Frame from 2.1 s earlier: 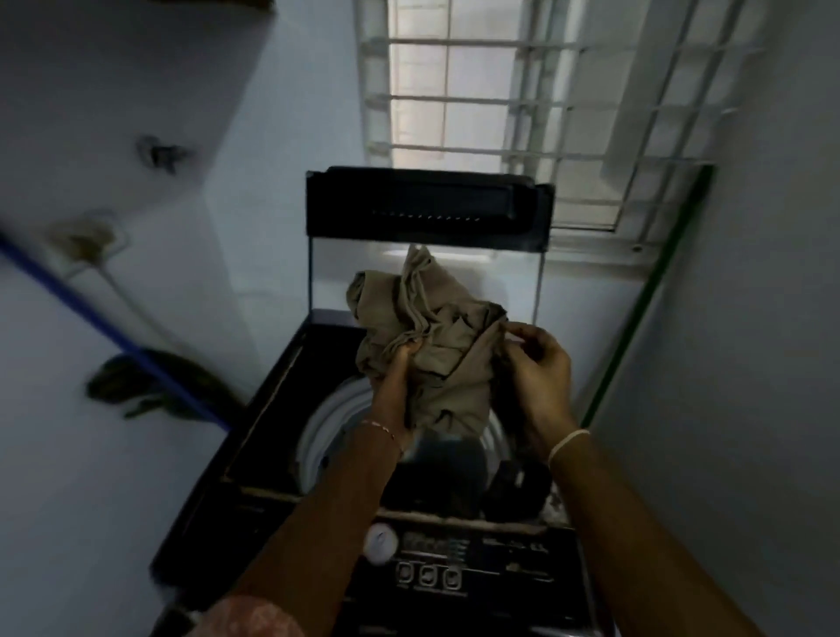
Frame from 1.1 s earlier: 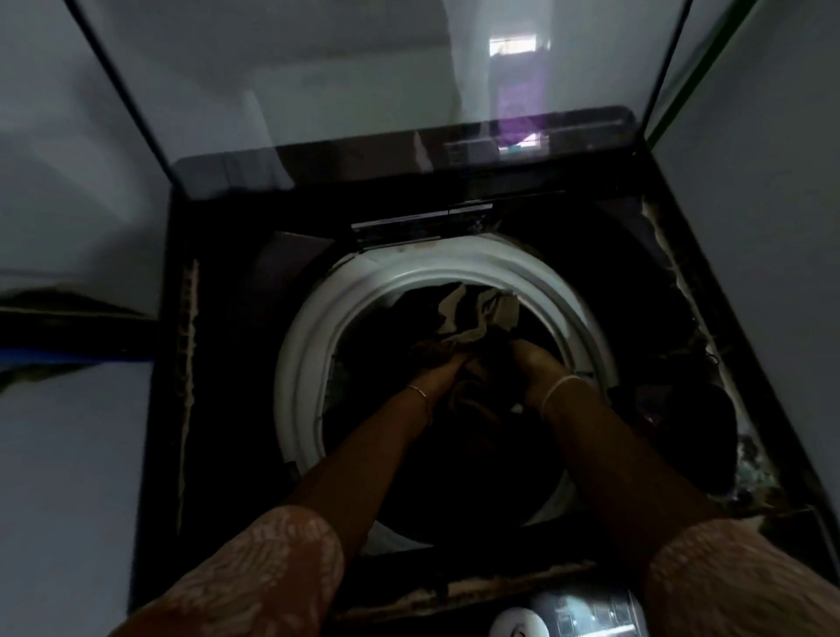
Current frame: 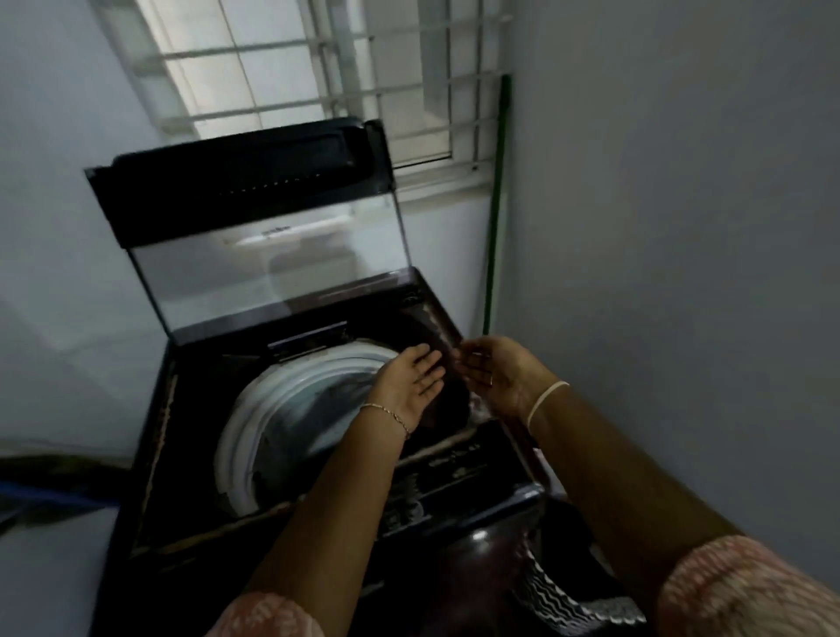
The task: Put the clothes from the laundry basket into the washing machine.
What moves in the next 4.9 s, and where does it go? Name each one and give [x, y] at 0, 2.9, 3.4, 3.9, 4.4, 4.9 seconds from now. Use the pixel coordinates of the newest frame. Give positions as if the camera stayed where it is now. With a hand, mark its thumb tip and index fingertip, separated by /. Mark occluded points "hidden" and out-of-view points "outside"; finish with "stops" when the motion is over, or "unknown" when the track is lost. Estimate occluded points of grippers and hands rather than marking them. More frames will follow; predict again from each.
black trousers: hidden hidden [599, 514] [637, 426] [730, 361] [722, 361]

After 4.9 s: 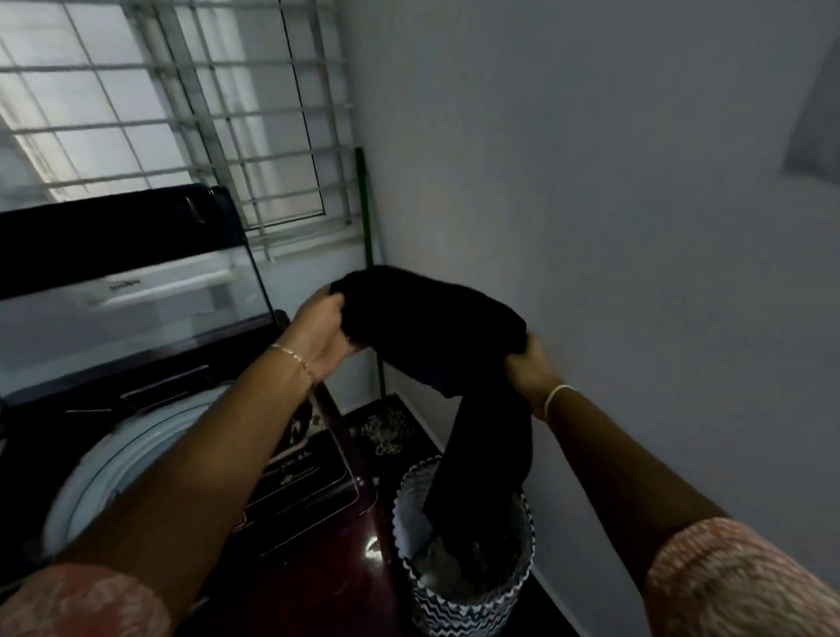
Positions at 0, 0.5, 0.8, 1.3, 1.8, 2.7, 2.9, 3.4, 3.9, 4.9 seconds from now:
black trousers: [453, 348] [456, 316] [454, 293] [422, 277] [423, 258] [413, 287] [415, 281] [409, 275] [401, 292] [398, 314]
left hand: [361, 298]/[377, 285] [342, 306]/[331, 282] [488, 332]/[411, 271] [439, 282]/[396, 268] [395, 230]/[404, 235] [393, 297]/[361, 281] [398, 294]/[379, 271] [436, 282]/[392, 277] [387, 259]/[370, 278] [369, 308]/[335, 326]
right hand: [495, 350]/[497, 341] [490, 281]/[491, 277] [473, 253]/[477, 246] [427, 242]/[431, 225] [422, 327]/[440, 311] [439, 234]/[446, 238] [424, 228]/[430, 236] [409, 225]/[405, 238] [425, 335]/[444, 296] [463, 291]/[451, 296]

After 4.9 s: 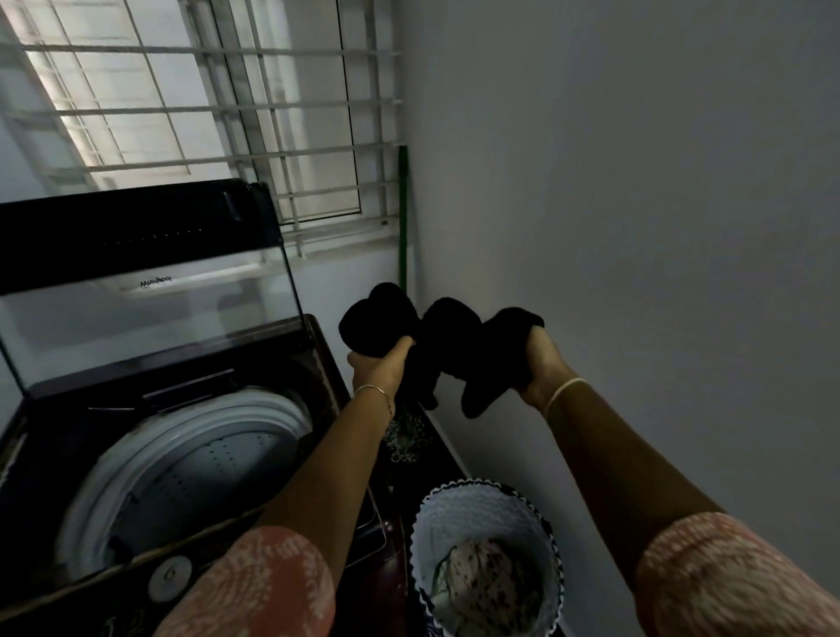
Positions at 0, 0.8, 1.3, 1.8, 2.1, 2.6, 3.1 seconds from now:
black trousers: [444, 344] [452, 357] [337, 386] [167, 416] [170, 422] [193, 482] [215, 502]
left hand: [413, 336]/[372, 349] [445, 326]/[471, 352] [354, 378]/[368, 387] [164, 411]/[185, 412] [151, 421]/[161, 421] [175, 486]/[175, 491] [194, 480]/[200, 488]
right hand: [519, 326]/[505, 331] [448, 335]/[462, 309] [335, 397]/[342, 337] [167, 385]/[190, 364] [174, 388]/[185, 388] [188, 447]/[191, 465] [219, 461]/[229, 470]

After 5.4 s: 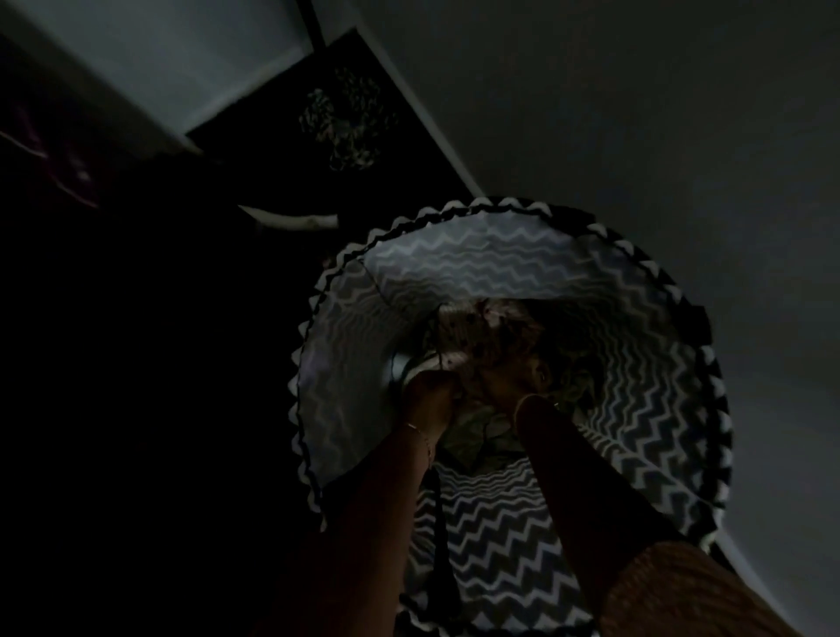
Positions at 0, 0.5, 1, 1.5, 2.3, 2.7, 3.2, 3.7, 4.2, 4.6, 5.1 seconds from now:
pink striped garment: hidden hidden [495, 402] [586, 510] hidden hidden hidden hidden hidden hidden hidden

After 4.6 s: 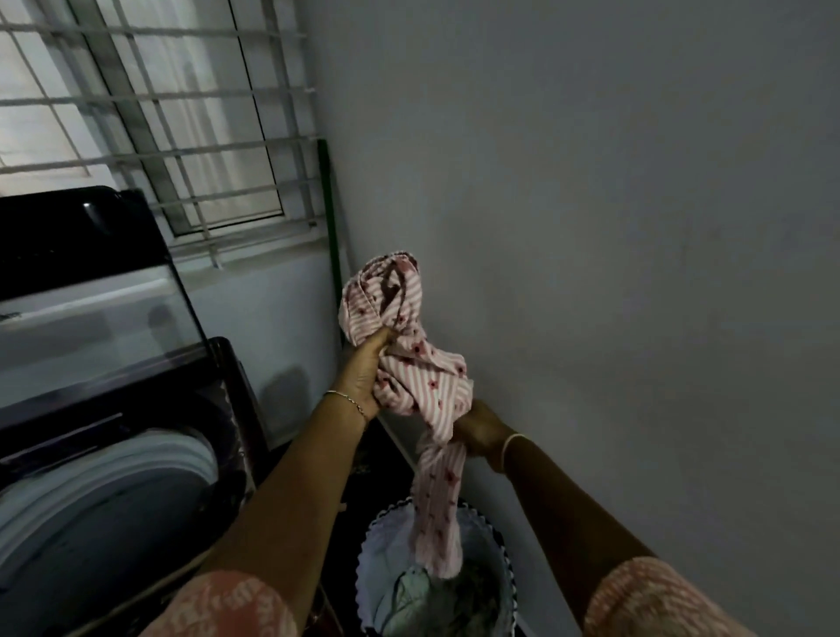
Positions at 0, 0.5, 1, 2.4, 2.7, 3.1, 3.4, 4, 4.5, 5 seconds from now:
pink striped garment: [413, 368] [423, 378] [422, 387] [314, 353] [138, 383] outside [29, 529] [78, 574] [113, 580] [113, 580]
left hand: [404, 331]/[424, 329] [424, 373]/[391, 348] [440, 369]/[404, 349] [272, 334]/[295, 341] [75, 369]/[119, 368] outside outside/[37, 512] [59, 542]/[62, 545] [75, 533]/[72, 538] [243, 446]/[258, 441]
right hand: [444, 413]/[437, 411] [455, 328]/[449, 332] [425, 349]/[410, 341] [373, 329]/[331, 311] [194, 340]/[147, 335] [9, 418]/outside [67, 477]/[5, 499] unknown

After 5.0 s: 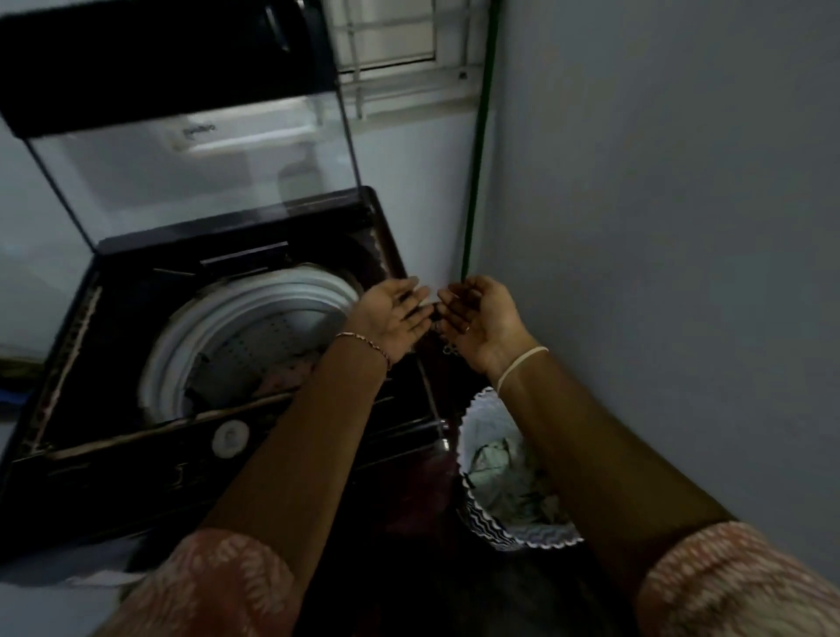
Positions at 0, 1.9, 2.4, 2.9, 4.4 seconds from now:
pale greenish-cream garment: [509, 483] hidden hidden [523, 463] [547, 418]

